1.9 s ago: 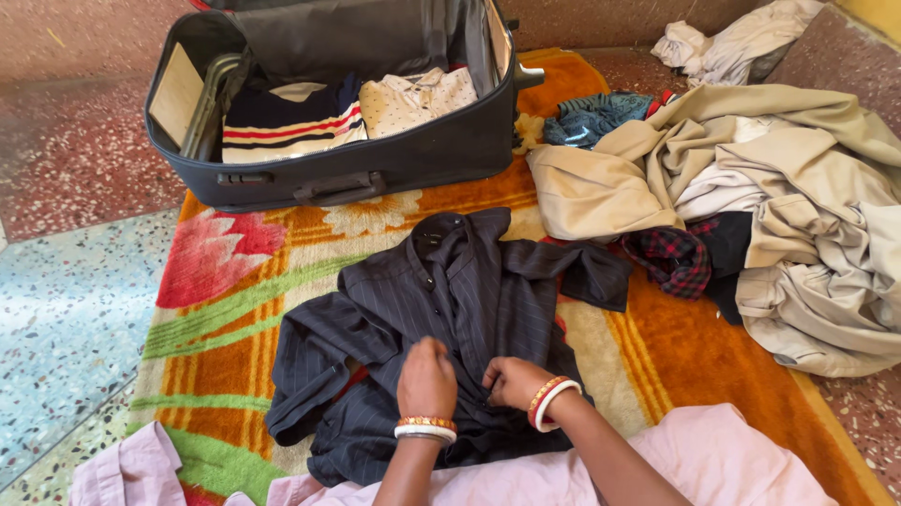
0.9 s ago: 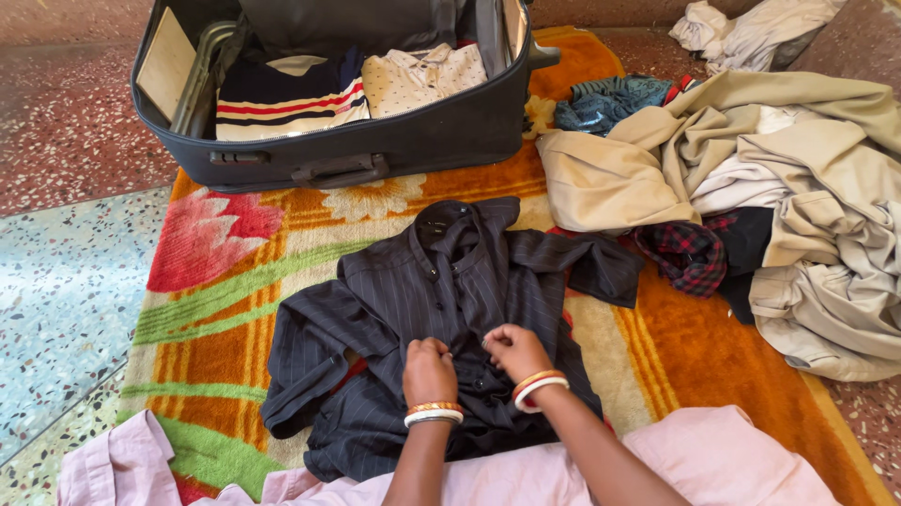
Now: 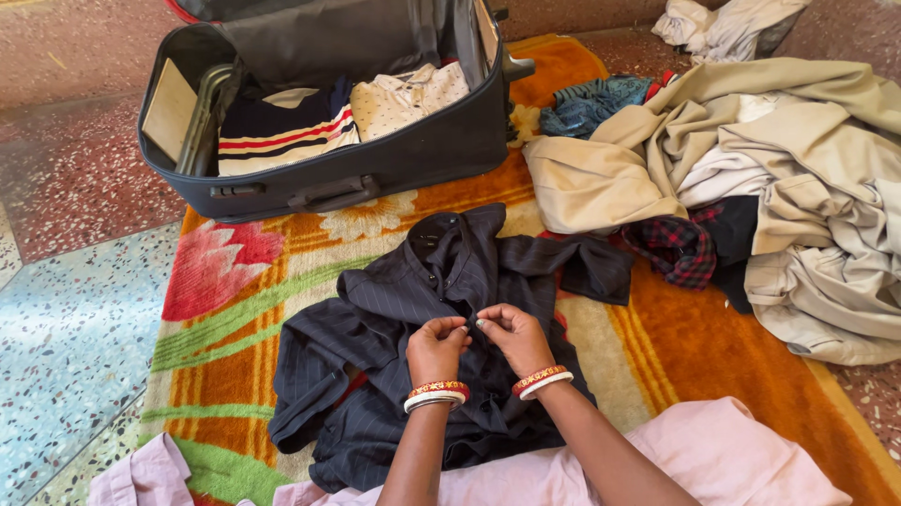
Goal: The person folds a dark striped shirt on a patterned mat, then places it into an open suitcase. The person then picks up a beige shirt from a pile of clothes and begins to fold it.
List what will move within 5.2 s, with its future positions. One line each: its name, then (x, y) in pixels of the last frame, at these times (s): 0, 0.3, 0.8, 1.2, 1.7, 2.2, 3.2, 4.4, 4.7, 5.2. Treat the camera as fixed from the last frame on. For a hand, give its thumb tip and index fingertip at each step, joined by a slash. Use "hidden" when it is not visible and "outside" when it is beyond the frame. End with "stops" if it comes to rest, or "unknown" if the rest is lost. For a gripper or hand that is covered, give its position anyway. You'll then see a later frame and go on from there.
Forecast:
dark pinstriped shirt: (450, 344) (451, 344) (450, 344) (449, 344) (449, 346) (451, 358) (456, 359) (461, 363) stops
left hand: (461, 327)/(462, 320) (463, 327)/(464, 321) (467, 325)/(463, 325) (458, 327)/(444, 322) (461, 329)/(442, 324) (467, 397)/(464, 377) (459, 360)/(457, 354) (478, 325)/(476, 322) (485, 328)/(475, 324) (473, 329)/(471, 325)
right hand: (482, 322)/(478, 318) (482, 327)/(478, 317) (475, 334)/(478, 319) (478, 328)/(480, 316) (481, 330)/(478, 322) (501, 402)/(506, 397) (494, 351)/(498, 350) (496, 317)/(492, 308) (496, 321)/(492, 312) (494, 323)/(493, 315)

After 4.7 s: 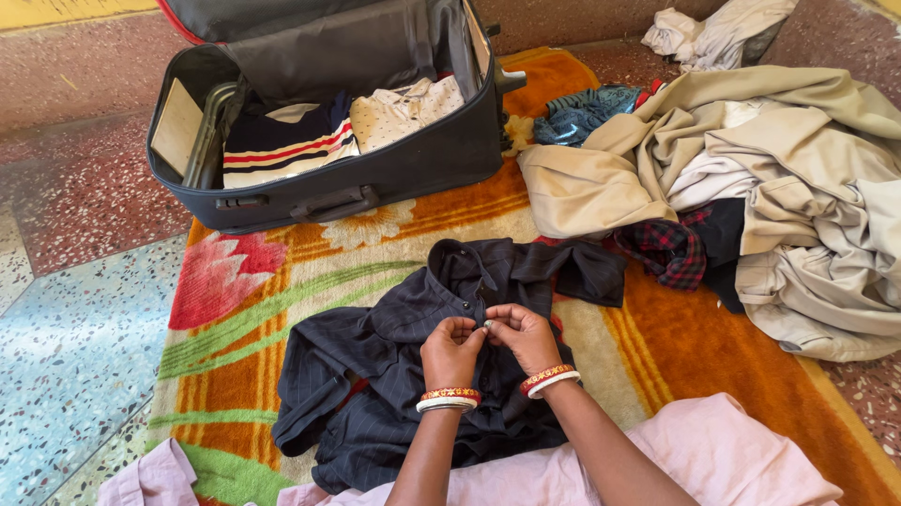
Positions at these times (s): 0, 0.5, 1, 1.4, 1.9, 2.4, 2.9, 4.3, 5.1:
dark pinstriped shirt: (458, 365) (458, 367) (458, 366) (460, 367) (450, 360) (450, 359) (443, 390) (377, 447) (409, 413)
left hand: (480, 329)/(471, 326) (469, 331)/(467, 327) (469, 331)/(448, 317) (467, 350)/(453, 341) (433, 303)/(441, 271) (450, 316)/(452, 304) (435, 327)/(428, 310) (346, 303)/(352, 295) (384, 324)/(376, 304)
right hand: (492, 323)/(488, 314) (490, 325)/(489, 317) (487, 330)/(482, 322) (489, 347)/(491, 337) (458, 316)/(448, 306) (473, 324)/(470, 317) (477, 332)/(476, 320) (359, 308)/(365, 289) (410, 292)/(408, 298)

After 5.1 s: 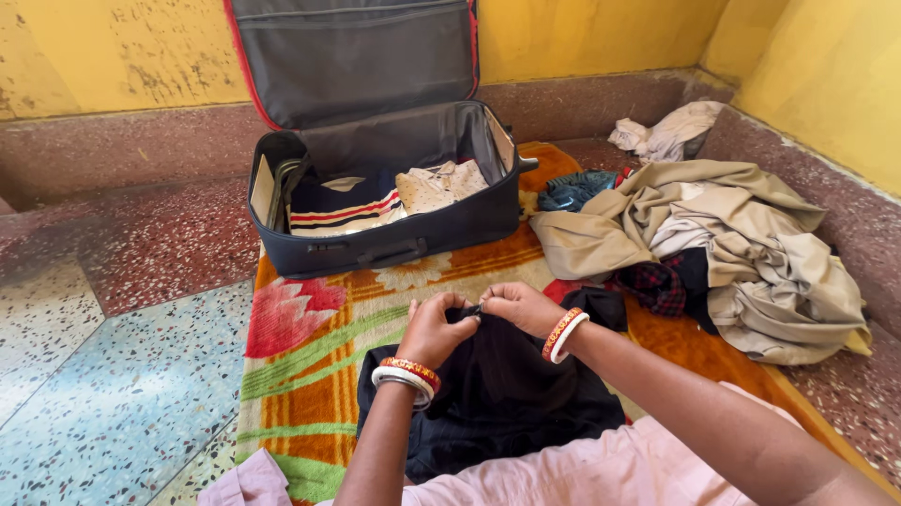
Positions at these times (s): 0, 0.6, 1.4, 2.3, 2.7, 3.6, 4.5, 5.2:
dark pinstriped shirt: (490, 394) (498, 394) (503, 344) (481, 332) (509, 329) (504, 273) (431, 288) (339, 243)
left hand: (475, 322)/(464, 310) (492, 332)/(480, 311) (422, 198)/(430, 189) (349, 243)/(354, 238) (358, 233)/(362, 231) (333, 144)/(331, 137) (73, 104)/(103, 113) (446, 114)/(448, 74)
right hand: (484, 304)/(481, 309) (503, 316)/(496, 321) (538, 317)/(530, 290) (563, 224)/(566, 216) (624, 217)/(621, 188) (690, 86)/(683, 85) (454, 59)/(443, 77) (510, 76)/(495, 82)

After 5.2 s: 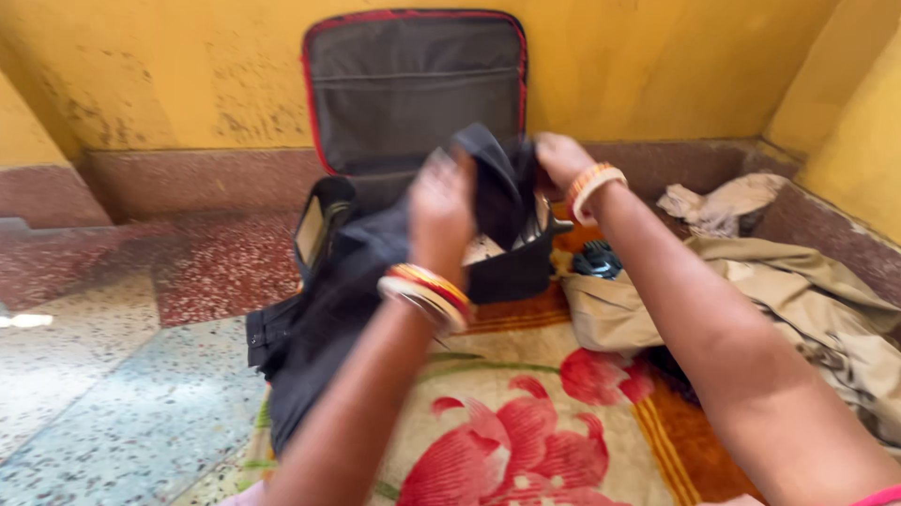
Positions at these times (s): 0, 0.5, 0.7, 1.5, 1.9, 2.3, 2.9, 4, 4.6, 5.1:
dark pinstriped shirt: (352, 295) (449, 378) (436, 391) (433, 386) (455, 388) (452, 390) (447, 396) (455, 387) (454, 409) (446, 279)
left hand: (460, 187)/(463, 152) (466, 392)/(460, 379) (382, 434)/(374, 424) (365, 463)/(357, 441) (372, 470)/(363, 446) (377, 471)/(368, 444) (389, 471)/(389, 428) (319, 443)/(313, 440) (320, 494)/(317, 487) (280, 256)/(279, 251)
right hand: (532, 150)/(518, 155) (577, 352)/(574, 348) (519, 386)/(518, 380) (548, 401)/(536, 392) (650, 425)/(651, 435) (550, 444)/(551, 422) (589, 481)/(583, 458) (602, 461)/(596, 431) (626, 479)/(625, 462) (637, 236)/(624, 211)

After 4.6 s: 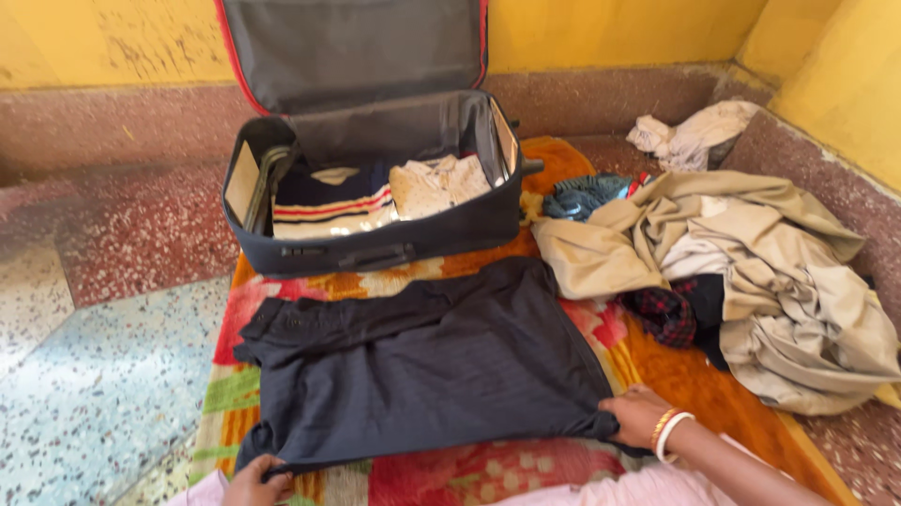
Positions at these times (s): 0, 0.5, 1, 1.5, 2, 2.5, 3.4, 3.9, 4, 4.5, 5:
dark pinstriped shirt: (429, 372) (413, 238) (415, 338) (418, 364) (421, 361) (427, 373) (407, 385) (404, 379) (407, 378) (410, 378) (428, 346)
left hand: (292, 470)/(289, 462) (207, 220)/(206, 214) (280, 462)/(287, 444) (342, 488)/(343, 471) (326, 478)/(330, 472) (314, 504)/(319, 494) (505, 439)/(492, 414) (559, 465)/(540, 410) (562, 470)/(541, 412) (562, 468)/(549, 418) (536, 393)/(525, 350)
right hand: (606, 429)/(605, 412) (623, 180)/(610, 152) (626, 365)/(603, 346) (571, 432)/(559, 413) (582, 423)/(569, 416) (594, 454)/(574, 449) (628, 418)/(618, 407) (612, 387)/(624, 386) (602, 385)/(618, 385) (645, 388)/(647, 382) (599, 300)/(587, 288)

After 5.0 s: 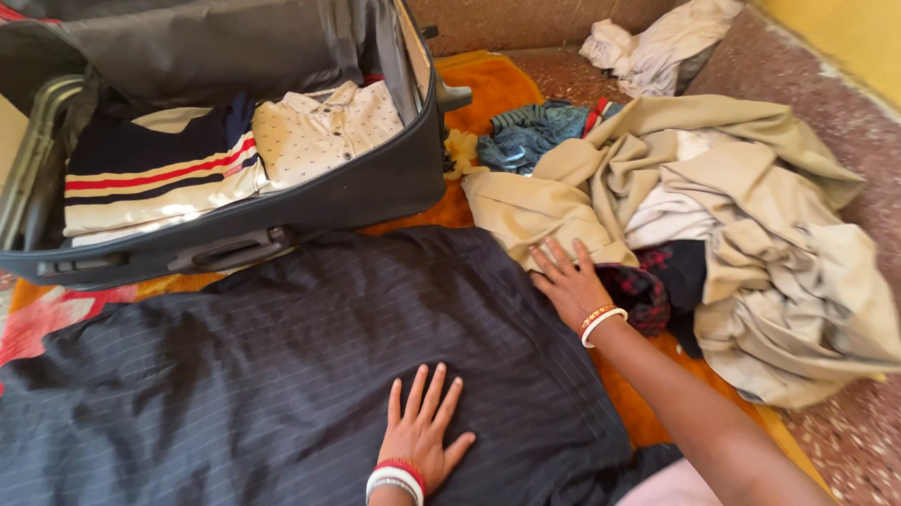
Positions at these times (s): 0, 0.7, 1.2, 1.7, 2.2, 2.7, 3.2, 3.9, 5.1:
dark pinstriped shirt: (317, 387) (312, 366) (314, 378) (301, 393) (305, 408) (294, 415) (297, 423) (344, 431) (352, 430)
left hand: (473, 434)/(457, 376) (476, 429)/(457, 370) (477, 424)/(457, 368) (473, 427)/(453, 372) (499, 482)/(471, 417) outside/(483, 469) outside outside outside
right hand: (555, 287)/(539, 270) (523, 215)/(529, 204) (496, 212)/(497, 208) (492, 342)/(499, 306) (574, 325)/(589, 314) (579, 399)/(597, 393) (613, 442)/(627, 414) outside outside

